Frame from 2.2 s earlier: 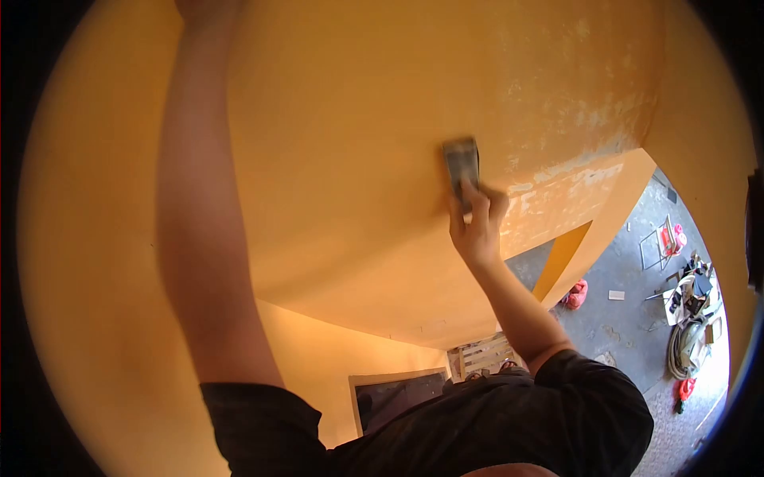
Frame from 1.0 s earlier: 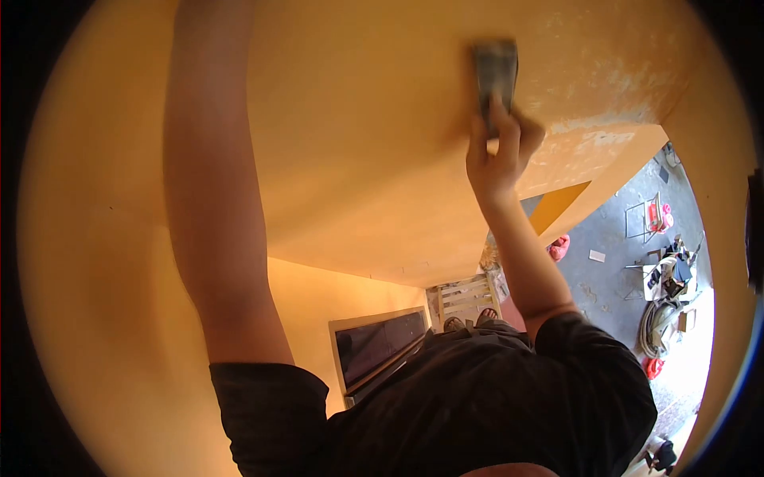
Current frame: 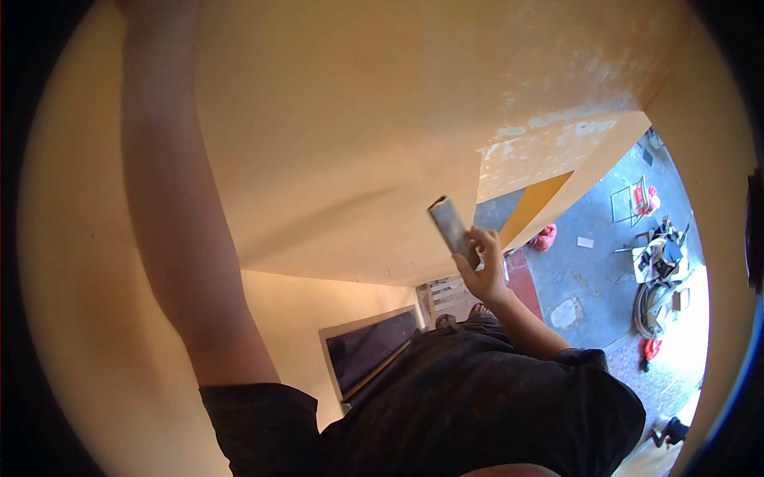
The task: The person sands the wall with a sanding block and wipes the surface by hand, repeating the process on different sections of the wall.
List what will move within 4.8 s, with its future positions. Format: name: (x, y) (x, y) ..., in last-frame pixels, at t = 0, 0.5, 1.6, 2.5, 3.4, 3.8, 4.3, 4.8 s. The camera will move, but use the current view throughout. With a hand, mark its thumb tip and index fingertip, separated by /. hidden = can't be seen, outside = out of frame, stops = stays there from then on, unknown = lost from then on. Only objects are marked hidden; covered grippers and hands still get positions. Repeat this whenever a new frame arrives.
gray sanding block: hidden (447, 238) (482, 261) (498, 254) (465, 168) (461, 115) (464, 128) (449, 51)

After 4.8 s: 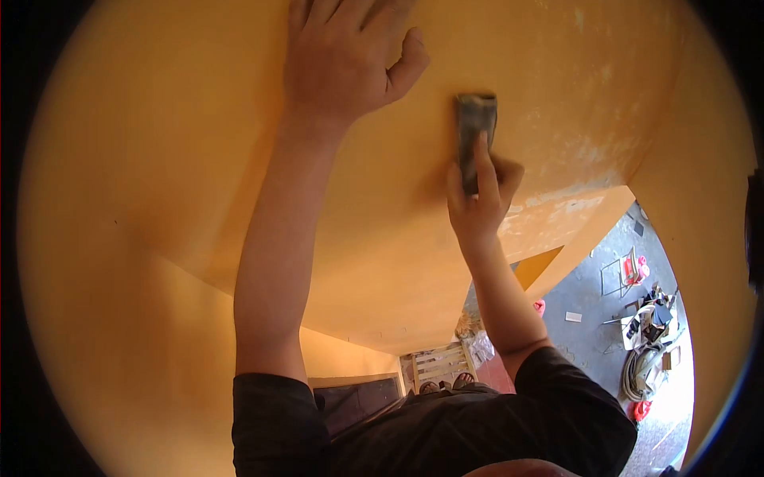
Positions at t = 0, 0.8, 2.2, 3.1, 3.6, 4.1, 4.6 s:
gray sanding block: (475, 141) (497, 154) (494, 91) (493, 119) (503, 33) outside hidden
left hand: (404, 33)/outside (400, 26)/outside (397, 17)/outside (397, 19)/outside stops
right hand: (455, 178)/(477, 147) (478, 169)/(505, 140) (476, 136)/(499, 99) (472, 135)/(496, 103) (482, 77)/(507, 41) outside unknown

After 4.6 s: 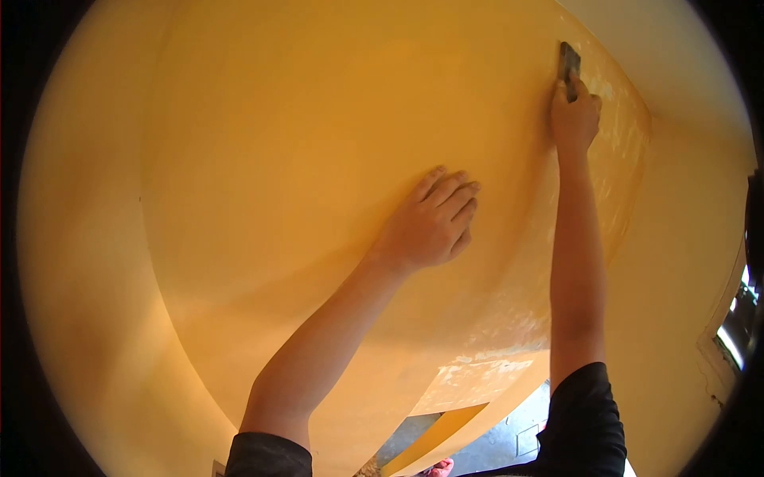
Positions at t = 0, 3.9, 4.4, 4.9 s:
gray sanding block: (569, 72) hidden (449, 345) (424, 357)

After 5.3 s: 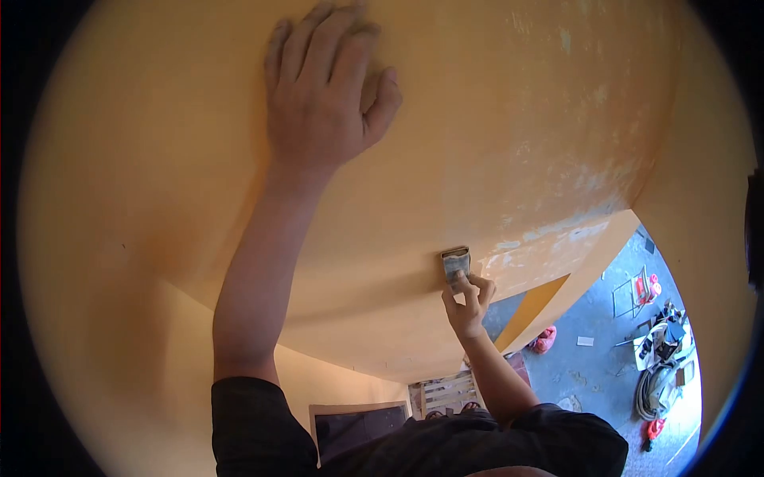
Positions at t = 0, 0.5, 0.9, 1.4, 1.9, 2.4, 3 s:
gray sanding block: (457, 270) (509, 261) (481, 263) (478, 244) (482, 193) (473, 232) (492, 171)
left hand: (379, 66)/(371, 33) (365, 63)/(354, 28) (363, 63)/(356, 26) (363, 64)/(353, 24) (373, 65)/(359, 29) (377, 65)/(365, 28) (380, 62)/(363, 27)
right hand: (448, 283)/(457, 269) (489, 281)/(507, 267) (470, 283)/(487, 266) (463, 257)/(478, 241) (464, 228)/(480, 211) (461, 243)/(473, 227) (467, 209)/(485, 187)

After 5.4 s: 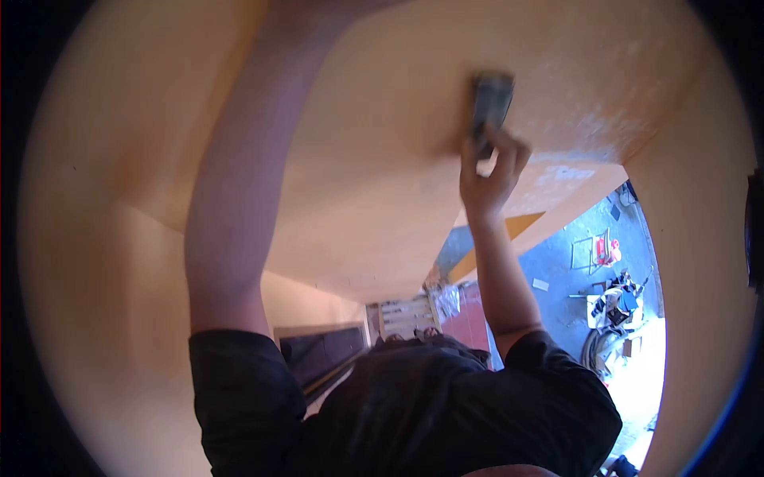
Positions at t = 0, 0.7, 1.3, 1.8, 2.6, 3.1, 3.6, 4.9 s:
gray sanding block: (488, 113) (483, 103) (461, 139) (464, 127) (475, 109) (461, 122) (476, 231) (421, 286)
left hand: outside outside outside outside outside outside (293, 2)/outside outside
right hand: (468, 140)/(487, 125) (458, 140)/(481, 119) (447, 160)/(465, 145) (452, 155)/(470, 141) (457, 140)/(487, 142) (451, 150)/(476, 151) (468, 249)/(484, 245) (420, 306)/(431, 296)

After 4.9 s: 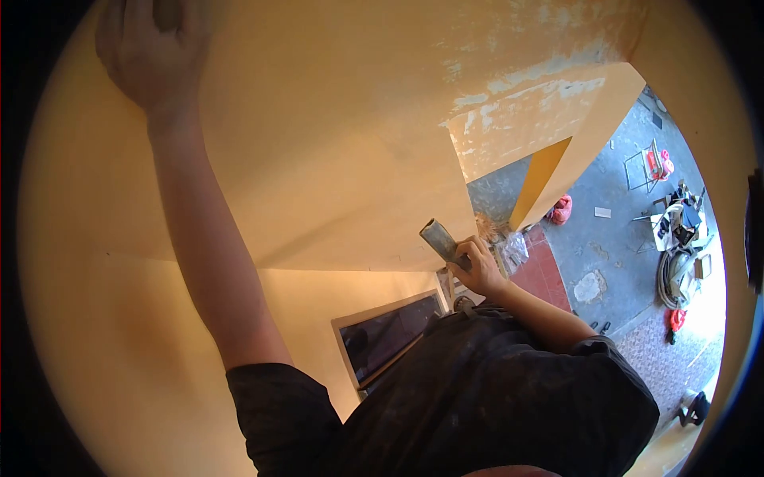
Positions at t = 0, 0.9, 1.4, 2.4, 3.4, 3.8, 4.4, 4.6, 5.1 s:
gray sanding block: (445, 244) (456, 235) (471, 223) (427, 108) (410, 55) (411, 56) (425, 103) (418, 46) (438, 74)
left hand: outside outside outside (160, 2)/outside outside outside (154, 1)/outside outside outside
right hand: (450, 266)/(458, 253) (460, 255)/(470, 244) (470, 248)/(481, 231) (418, 130)/(423, 103) (397, 96)/(408, 56) (404, 89)/(411, 54) (416, 129)/(420, 99) (411, 87)/(414, 52) (429, 103)/(436, 76)

